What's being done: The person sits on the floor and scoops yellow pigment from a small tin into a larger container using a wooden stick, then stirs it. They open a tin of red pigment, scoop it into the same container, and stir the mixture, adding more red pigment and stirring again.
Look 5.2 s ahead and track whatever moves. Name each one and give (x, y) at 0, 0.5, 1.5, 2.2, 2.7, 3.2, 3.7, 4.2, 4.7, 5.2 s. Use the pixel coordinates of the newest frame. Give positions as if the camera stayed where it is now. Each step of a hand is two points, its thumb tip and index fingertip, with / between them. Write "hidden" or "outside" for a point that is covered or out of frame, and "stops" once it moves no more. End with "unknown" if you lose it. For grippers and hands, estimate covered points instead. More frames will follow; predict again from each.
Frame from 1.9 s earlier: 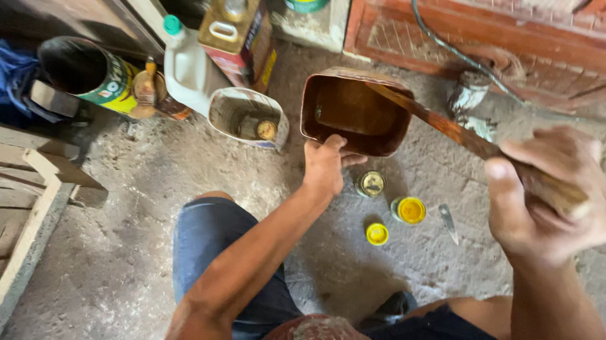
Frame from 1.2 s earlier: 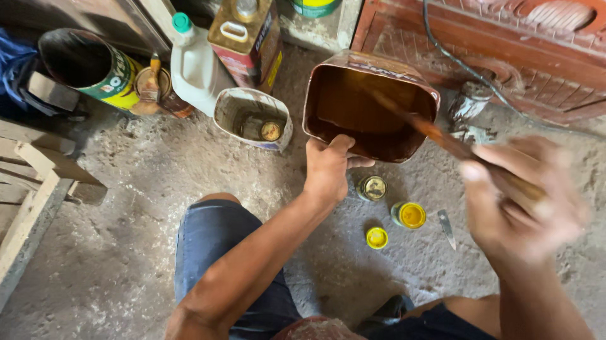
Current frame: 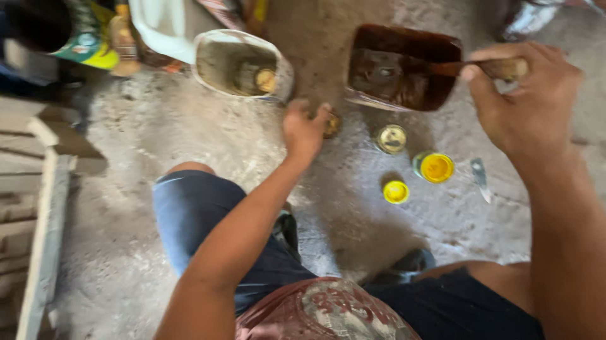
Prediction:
wooden stirring stick: (469, 69) hidden hidden hidden hidden hidden hidden hidden (493, 55) (471, 97)
small tin of red pigment: (258, 79) (285, 116) (338, 187) (427, 183) (434, 184) (436, 183) (436, 183) (455, 198) (376, 58) (371, 35)
round tin lid with red underside: (266, 80) (286, 116) (328, 192) (433, 186) (438, 187) (437, 198) (436, 204) stops
small metal knife blade: (481, 179) (481, 179) (481, 179) (472, 196) (458, 192) (458, 206) (476, 196) (489, 194) stops
left hand: (326, 102)/(307, 98) (256, 76)/(248, 64) (325, 222)/(327, 173) (421, 183)/(427, 170) (429, 188)/(432, 180) (415, 208)/(436, 187) (396, 219)/(402, 187) (439, 215)/(459, 174) (382, 95)/(349, 30) (381, 65)/(343, 3)
right hand: (483, 84)/(485, 75) (559, 97)/(580, 93) (397, 164)/(416, 137) (461, 204)/(462, 197) (453, 195)/(455, 195) (454, 206)/(448, 208) (479, 206)/(484, 198) (552, 179)/(567, 167) (449, 68)/(495, 35) (448, 97)/(459, 85)

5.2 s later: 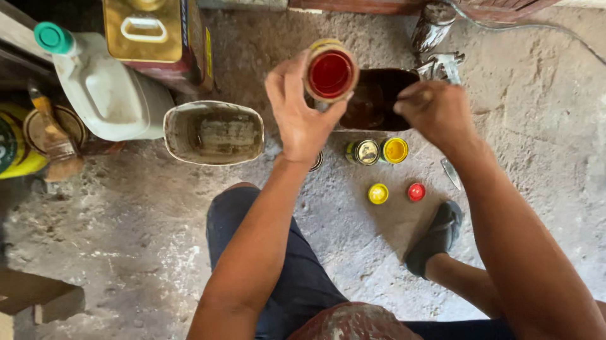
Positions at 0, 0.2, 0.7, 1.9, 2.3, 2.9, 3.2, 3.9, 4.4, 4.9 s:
wooden stirring stick: (413, 100) (403, 109) (488, 131) (427, 184) (448, 176) (450, 176) (455, 178) (517, 171) (483, 180) (451, 181)
small tin of red pigment: (330, 73) (323, 70) (352, 81) (358, 78) (365, 78) (367, 78) (368, 77) (366, 72) (369, 75) (371, 77)
left hand: (345, 95)/(304, 52) (342, 92)/(298, 49) (362, 102)/(334, 54) (354, 105)/(354, 59) (358, 106)/(357, 60) (361, 104)/(360, 58) (363, 104)/(361, 57) (359, 98)/(358, 53) (361, 103)/(366, 60) (366, 105)/(368, 59)
right hand: (396, 105)/(400, 93) (391, 110)/(394, 98) (500, 144)/(509, 129) (441, 218)/(440, 198) (439, 229)/(450, 197) (441, 229)/(452, 195) (435, 232)/(447, 191) (515, 242)/(562, 209) (467, 242)/(505, 208) (448, 220)/(462, 191)

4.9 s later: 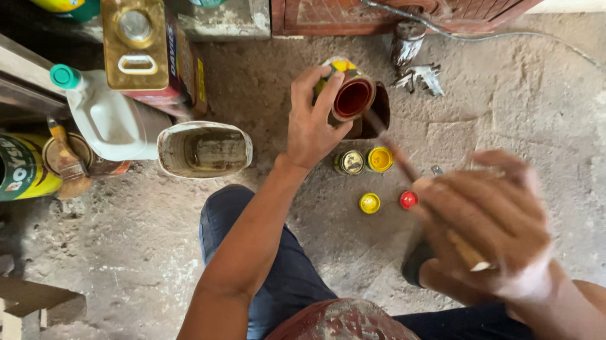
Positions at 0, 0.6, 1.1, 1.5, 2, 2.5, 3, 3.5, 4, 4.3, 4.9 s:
wooden stirring stick: (417, 181) (472, 153) (471, 153) (469, 156) (434, 169) (455, 160) (474, 106) (476, 98) (424, 108) (422, 109) (416, 102)
small tin of red pigment: (349, 92) (336, 87) (337, 86) (337, 86) (343, 89) (343, 90) (342, 86) (344, 88) (289, 76) (296, 85) (298, 89)
left hand: (349, 118)/(341, 76) (339, 110)/(319, 66) (341, 106)/(320, 65) (338, 110)/(320, 67) (343, 115)/(333, 72) (341, 114)/(333, 73) (353, 103)/(323, 64) (354, 106)/(327, 65) (309, 96)/(266, 62) (312, 103)/(272, 67) (314, 108)/(277, 71)
right hand: (418, 219)/(425, 190) (487, 192)/(511, 171) (475, 187)/(496, 161) (486, 194)/(499, 167) (437, 199)/(442, 183) (450, 180)/(456, 165) (572, 110)/(546, 121) (602, 125)/(571, 131) (451, 105)/(454, 100) (424, 108)/(424, 98) (411, 106)/(413, 95)

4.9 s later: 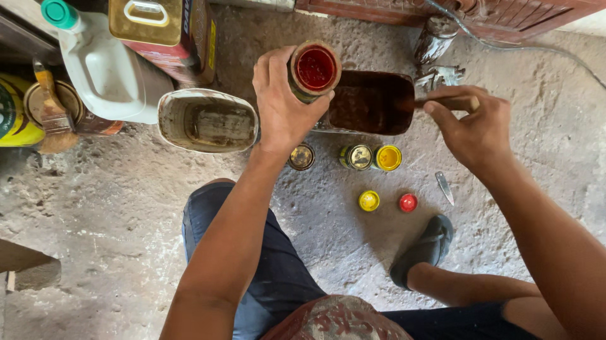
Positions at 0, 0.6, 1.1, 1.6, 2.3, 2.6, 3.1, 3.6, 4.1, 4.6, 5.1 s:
large rectangular cut-open metal can: (367, 104) (367, 104) (367, 104) (367, 104) (367, 104) (367, 104) (367, 104) (367, 104) (380, 69) (470, 83) (505, 91)
wooden stirring stick: (434, 104) (432, 108) (430, 107) (430, 105) (427, 105) (431, 101) (402, 131) (397, 130) (424, 82) (545, 98) (589, 95)
small tin of red pigment: (314, 71) (317, 70) (321, 69) (323, 69) (322, 69) (324, 69) (339, 71) (321, 61) (297, 55) (341, 72) (381, 97)
left hand: (328, 94)/(296, 47) (329, 91)/(297, 45) (334, 92)/(301, 45) (334, 92)/(302, 44) (333, 91)/(301, 44) (336, 92)/(305, 45) (344, 97)/(323, 44) (336, 87)/(298, 35) (319, 73)/(269, 33) (347, 92)/(319, 51) (384, 123)/(368, 72)
right hand: (427, 107)/(431, 96) (424, 110)/(426, 99) (422, 110)/(424, 99) (421, 108)/(423, 98) (418, 106)/(421, 95) (424, 104)/(427, 96) (397, 137)/(394, 125) (380, 136)/(382, 120) (403, 95)/(413, 83) (517, 115)/(517, 92) (570, 115)/(564, 95)

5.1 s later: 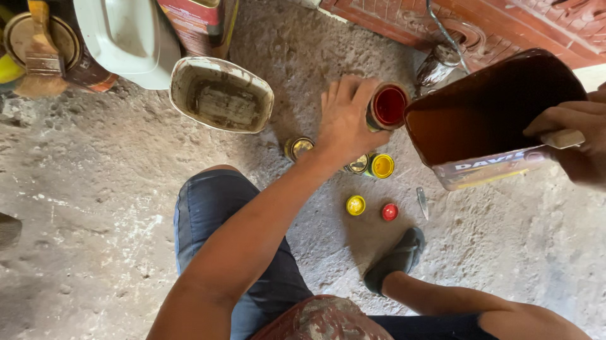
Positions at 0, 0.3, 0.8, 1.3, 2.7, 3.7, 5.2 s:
large rectangular cut-open metal can: (494, 121) (503, 116) (507, 117) (513, 124) (365, 107) (389, 117) (389, 117)
wooden stirring stick: (554, 138) (562, 129) (572, 127) (588, 142) (377, 127) (398, 112) (524, 94)
small tin of red pigment: (386, 107) (390, 105) (393, 105) (399, 103) (332, 103) (361, 77) (374, 59)
left hand: (383, 132)/(379, 80) (386, 131)/(381, 79) (388, 131)/(384, 80) (396, 130)/(391, 78) (348, 126)/(313, 83) (360, 109)/(348, 50) (369, 82)/(373, 32)
right hand: (536, 152)/(535, 134) (539, 147)/(543, 127) (549, 148)/(556, 128) (558, 160)/(564, 143) (366, 130)/(367, 116) (389, 116)/(396, 108) (519, 94)/(535, 87)

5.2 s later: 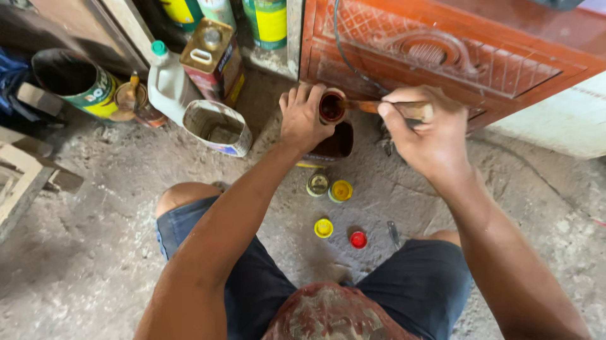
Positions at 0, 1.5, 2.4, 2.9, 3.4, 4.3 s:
wooden stirring stick: (383, 108) (382, 108) (378, 103) (374, 109) (377, 109) (380, 120)
small tin of red pigment: (330, 107) (330, 113) (322, 112) (320, 116) (324, 117) (327, 116)
left hand: (331, 124)/(324, 89) (326, 132)/(323, 93) (322, 129)/(316, 93) (317, 135)/(315, 96) (321, 134)/(319, 97) (323, 135)/(322, 98)

